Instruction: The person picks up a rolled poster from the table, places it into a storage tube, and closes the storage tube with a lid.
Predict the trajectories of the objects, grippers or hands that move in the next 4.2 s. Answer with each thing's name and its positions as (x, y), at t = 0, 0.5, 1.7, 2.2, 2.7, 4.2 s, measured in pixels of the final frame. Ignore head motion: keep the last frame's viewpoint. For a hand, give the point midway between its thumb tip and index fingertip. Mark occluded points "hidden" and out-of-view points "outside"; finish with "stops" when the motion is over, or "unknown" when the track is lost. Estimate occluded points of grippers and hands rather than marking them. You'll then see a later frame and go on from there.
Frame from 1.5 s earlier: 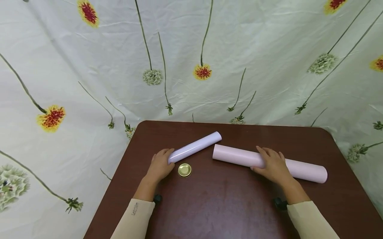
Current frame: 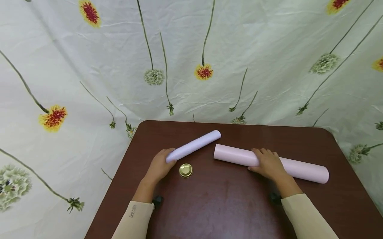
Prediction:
pink storage tube: (271, 163) (272, 164) (281, 159) (285, 160) stops
left hand: (168, 154) (165, 152) (160, 152) (163, 154) (164, 156) (160, 148)
right hand: (242, 158) (244, 159) (253, 154) (258, 153) (260, 153) (258, 156)

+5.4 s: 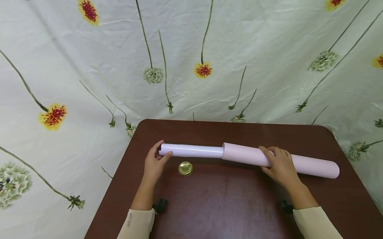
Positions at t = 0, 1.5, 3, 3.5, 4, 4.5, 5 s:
pink storage tube: (280, 161) (274, 162) (272, 163) (270, 163) (269, 163) stops
left hand: (161, 147) (163, 147) (170, 148) (171, 148) (173, 149) (175, 150) (176, 151)
right hand: (252, 157) (247, 158) (244, 160) (243, 160) (242, 160) stops

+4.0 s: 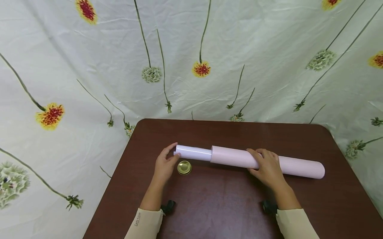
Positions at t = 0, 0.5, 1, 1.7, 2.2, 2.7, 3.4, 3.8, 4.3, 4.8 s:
pink storage tube: (267, 162) (266, 162) (265, 162) (264, 163) (263, 163) (261, 163) (260, 163) stops
left hand: (172, 148) (173, 149) (175, 150) (178, 151) (180, 151) (182, 152) (186, 153) (188, 154) (189, 155) (192, 156)
right hand: (240, 159) (240, 159) (238, 160) (237, 159) (236, 160) (235, 160) (233, 160) stops

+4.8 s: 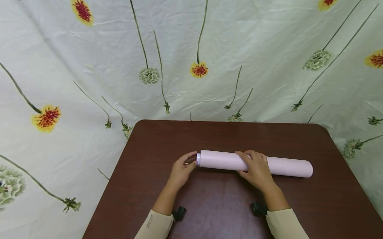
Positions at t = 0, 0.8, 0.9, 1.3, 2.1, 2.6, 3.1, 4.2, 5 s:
round gold lid: (184, 169) (184, 169) (184, 169) (184, 169) (184, 169) (184, 169) (182, 168) (183, 163) (188, 157)
left hand: (190, 157) (192, 158) (192, 158) (192, 159) (187, 157) (179, 157) (177, 165) (177, 162) (181, 156)

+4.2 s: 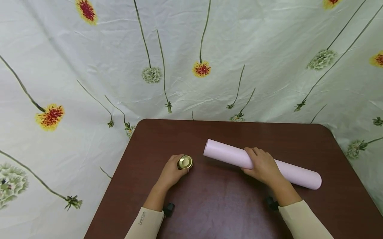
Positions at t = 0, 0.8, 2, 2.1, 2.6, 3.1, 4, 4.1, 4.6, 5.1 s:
pink storage tube: (262, 164) (260, 164) (258, 165) (258, 165) (257, 166) (256, 166) (257, 168) (256, 168) (250, 168) (250, 169)
round gold lid: (186, 162) (190, 157) (194, 154) (194, 154) (196, 155) (197, 156) (197, 158) (197, 157) (192, 160) (191, 160)
left hand: (179, 162) (184, 155) (187, 154) (187, 154) (190, 154) (191, 155) (191, 157) (192, 156) (197, 156) (197, 159)
right hand: (236, 158) (233, 159) (231, 161) (231, 161) (230, 162) (229, 163) (228, 165) (228, 165) (223, 166) (222, 167)

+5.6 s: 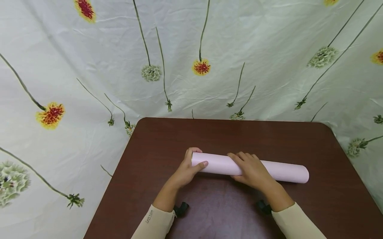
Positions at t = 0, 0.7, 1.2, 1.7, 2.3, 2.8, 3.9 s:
pink storage tube: (250, 167) (248, 168) (241, 167) (224, 160) (225, 159) (224, 156) (223, 155)
left hand: (197, 157) (196, 158) (187, 155) (172, 150) (170, 149) stops
right hand: (222, 166) (220, 166) (222, 165) (246, 157) (262, 158) (260, 154) (257, 153)

